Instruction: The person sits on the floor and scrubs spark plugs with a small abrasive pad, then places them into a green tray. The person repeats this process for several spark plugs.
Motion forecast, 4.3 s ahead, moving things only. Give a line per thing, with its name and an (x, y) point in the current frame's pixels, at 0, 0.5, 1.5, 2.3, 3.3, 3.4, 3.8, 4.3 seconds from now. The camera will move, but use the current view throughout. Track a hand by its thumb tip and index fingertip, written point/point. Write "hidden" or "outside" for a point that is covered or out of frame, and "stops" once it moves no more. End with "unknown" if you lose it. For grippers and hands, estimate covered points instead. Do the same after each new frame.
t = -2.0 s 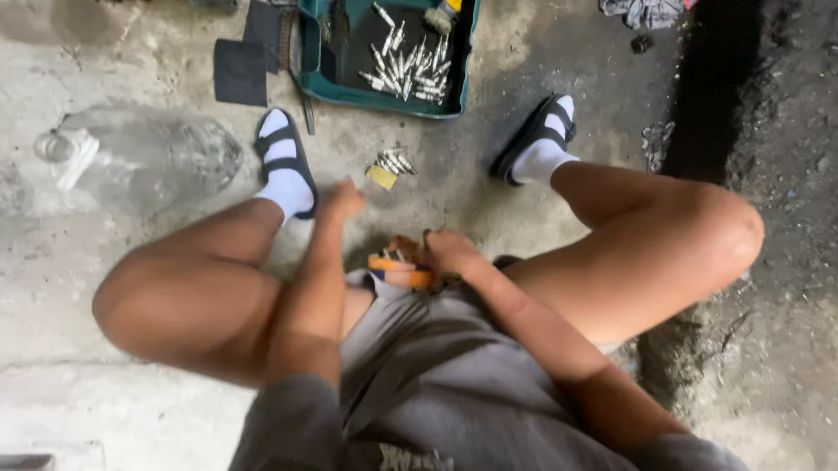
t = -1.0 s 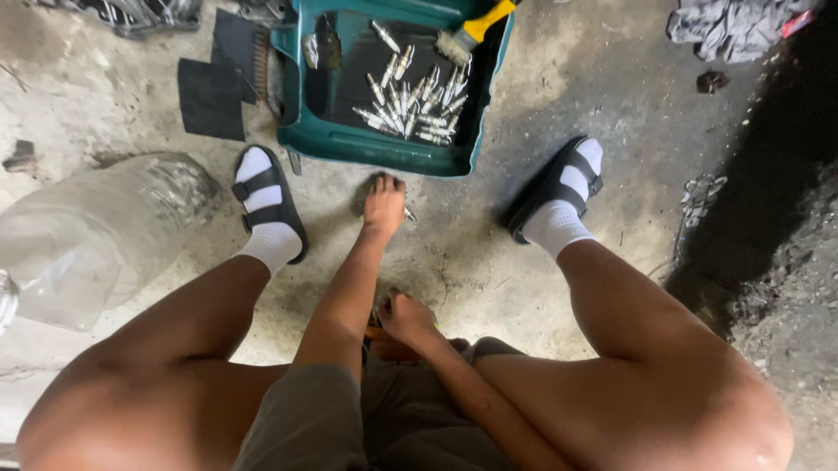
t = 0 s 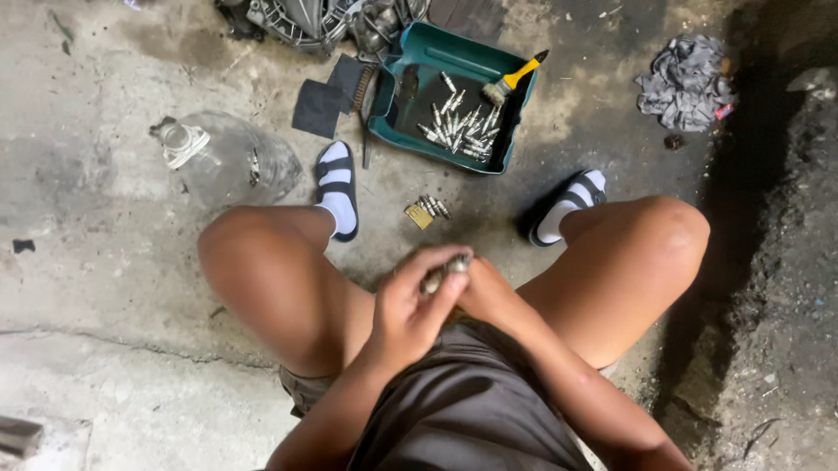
metal spark plug: (445, 272) (468, 324) (494, 339) (450, 283) (458, 312) (454, 305) (449, 311) (449, 312)
small gray abrasive pad: hidden (506, 310) (544, 340) (497, 267) (493, 277) (496, 305) (480, 298) (477, 299)
left hand: (457, 275)/(460, 253) (463, 330)/(481, 311) (492, 349)/(503, 328) (444, 295)/(455, 280) (462, 327)/(467, 301) (459, 321)/(462, 296) stops
right hand: (436, 281)/(430, 272) (492, 309)/(483, 296) (554, 356)/(565, 345) (506, 280)/(508, 265) (507, 287)/(508, 279) (499, 303)/(506, 303) (490, 301)/(495, 302) (485, 295)/(490, 301)

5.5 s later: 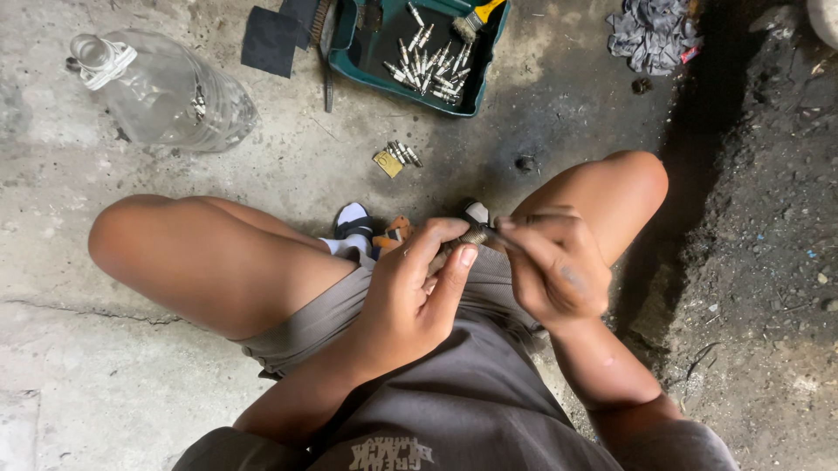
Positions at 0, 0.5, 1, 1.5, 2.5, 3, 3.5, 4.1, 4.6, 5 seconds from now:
small gray abrasive pad: (498, 237) (511, 226) (502, 239) (498, 233) (507, 237) (489, 246) (485, 249) (494, 245) stops
left hand: (471, 250)/(470, 233) (454, 247)/(460, 228) (478, 257)/(475, 231) (470, 251)/(468, 229) (478, 247)/(478, 225) (461, 250)/(463, 226) (455, 248)/(456, 223) (458, 251)/(461, 229) stops
right hand: (503, 225)/(513, 219) (519, 226)/(517, 211) (512, 227)/(502, 222) (507, 216)/(494, 217) (518, 214)/(511, 220) (499, 231)/(494, 240) (496, 229)/(484, 243) (503, 228)/(495, 241) stops

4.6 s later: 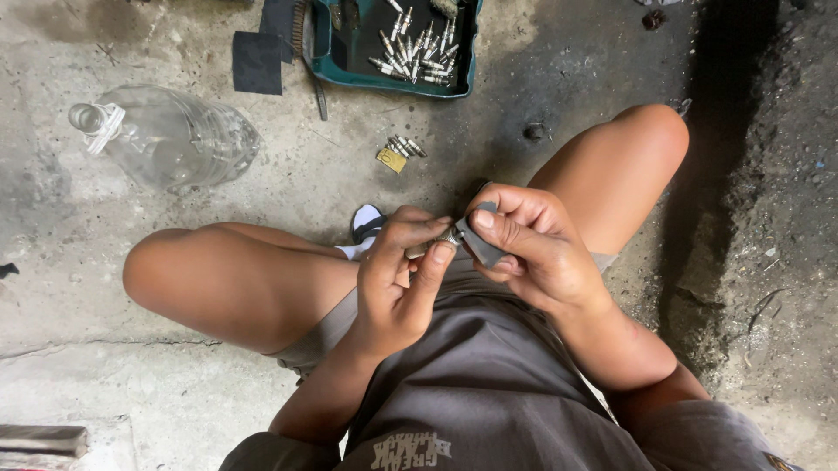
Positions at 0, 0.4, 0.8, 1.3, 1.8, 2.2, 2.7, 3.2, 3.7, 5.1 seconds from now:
metal spark plug: (437, 241) (440, 236) (454, 241) (453, 236) (443, 227) (444, 232) (446, 232) (444, 236) (440, 238) (413, 215)
left hand: (445, 250)/(444, 228) (448, 247)/(448, 225) (455, 246)/(452, 225) (460, 242)/(454, 223) (449, 236)/(445, 216) (451, 243)/(447, 223) (450, 244)/(444, 225) (448, 245)/(444, 225) (446, 247)/(444, 229) (404, 210)/(411, 215)

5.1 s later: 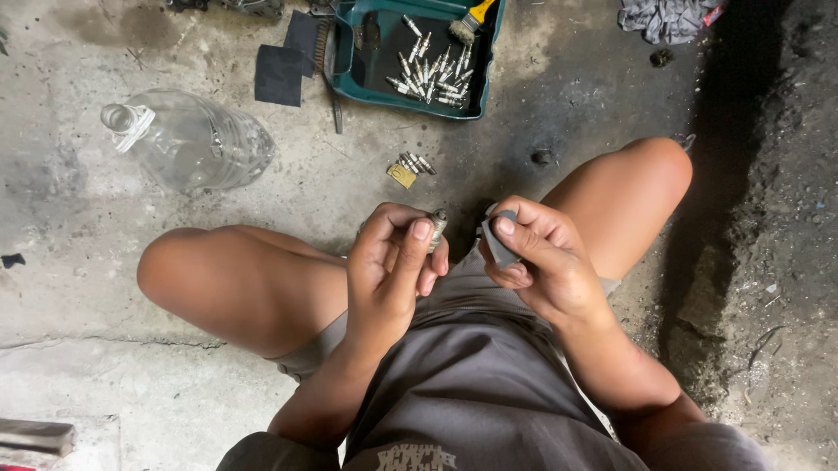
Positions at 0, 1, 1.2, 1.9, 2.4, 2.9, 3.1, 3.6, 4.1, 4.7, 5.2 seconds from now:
metal spark plug: (433, 230) (450, 257) (447, 270) (453, 281) (448, 274) (449, 269) (449, 268) (451, 269) (464, 269) (462, 271) (471, 272)
small gray abrasive pad: (499, 239) (497, 258) (502, 259) (492, 276) (480, 262) (479, 256) hidden hidden hidden hidden hidden
left hand: (425, 225)/(431, 230) (453, 270)/(455, 245) (457, 285)/(453, 259) (466, 298)/(457, 263) (463, 286)/(450, 256) (463, 279)/(457, 253) (461, 278)/(462, 253) (463, 278)/(455, 250) (475, 279)/(468, 252) (471, 281)/(472, 255) (480, 283)/(478, 257)
right hand: (508, 223)/(503, 236) (502, 240)/(492, 256) (507, 252)/(498, 254) (510, 275)/(507, 265) (495, 272)/(483, 256) (510, 258)/(485, 247) (510, 276)/(485, 254) (509, 273)/(488, 252) (523, 265)/(499, 250) (523, 290)/(499, 256) (526, 279)/(509, 257)

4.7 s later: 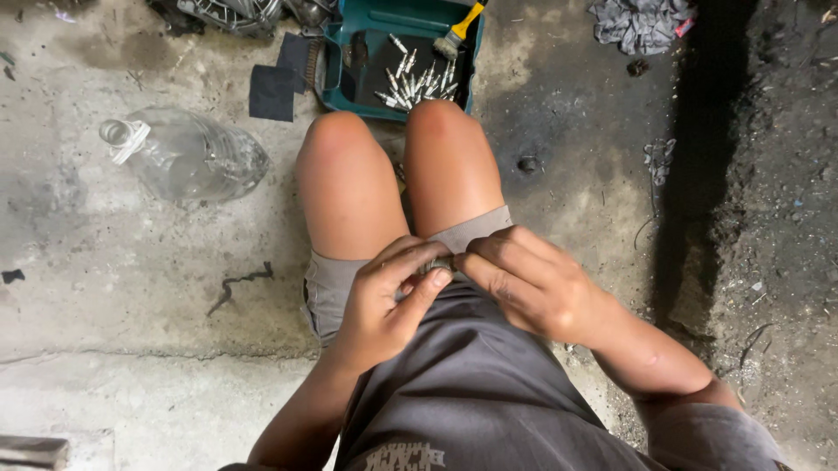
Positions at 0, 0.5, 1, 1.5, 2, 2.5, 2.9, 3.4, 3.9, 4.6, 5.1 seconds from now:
metal spark plug: (436, 266) (442, 265) (437, 263) (429, 261) (432, 263) (431, 286) (432, 275) (443, 270) (454, 300) (439, 254) (426, 257)
small gray abrasive pad: hidden hidden hidden hidden (462, 260) (468, 282) (471, 273) (463, 261) (469, 258) (477, 254) (468, 258)
left hand: (445, 275)/(445, 251) (451, 275)/(448, 250) (450, 270)/(452, 245) (441, 269)/(439, 243) (443, 267)/(427, 232) (445, 287)/(433, 253) (443, 284)/(428, 246) (451, 281)/(439, 254) (449, 286)/(470, 310) (440, 268)/(436, 251) (426, 269)/(423, 252)
right hand: (494, 282)/(467, 248) (494, 270)/(473, 247) (493, 273)/(474, 250) (493, 280)/(459, 252) (477, 257)/(464, 244) (479, 277)/(474, 261) (488, 270)/(469, 253) (487, 270)/(466, 245) (499, 294)/(468, 273) (496, 258)/(473, 238) (496, 261)/(463, 245)

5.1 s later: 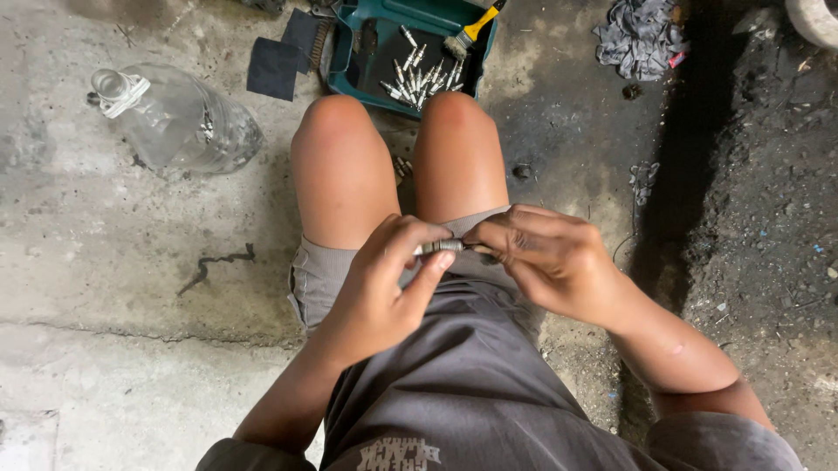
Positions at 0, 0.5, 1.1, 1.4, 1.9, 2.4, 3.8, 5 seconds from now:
metal spark plug: (440, 246) (447, 246) (437, 252) (448, 243) (426, 222) (457, 246) (477, 268) (485, 258)
small gray abrasive pad: (481, 251) (476, 252) (458, 244) (474, 242) (500, 238) (511, 244) (513, 270) (525, 268)
left hand: (439, 257)/(437, 240) (438, 260)/(432, 241) (448, 259)/(444, 239) (452, 249)/(445, 229) (425, 234)/(427, 222) (446, 241)/(464, 242) (460, 240)/(466, 248) (470, 219)/(480, 242)
right hand: (507, 257)/(478, 237) (486, 254)/(468, 237) (500, 268)/(472, 242) (484, 249)/(470, 229) (523, 236)/(506, 213) (512, 238)/(508, 239) (495, 260)/(497, 256) (511, 245)/(515, 246)

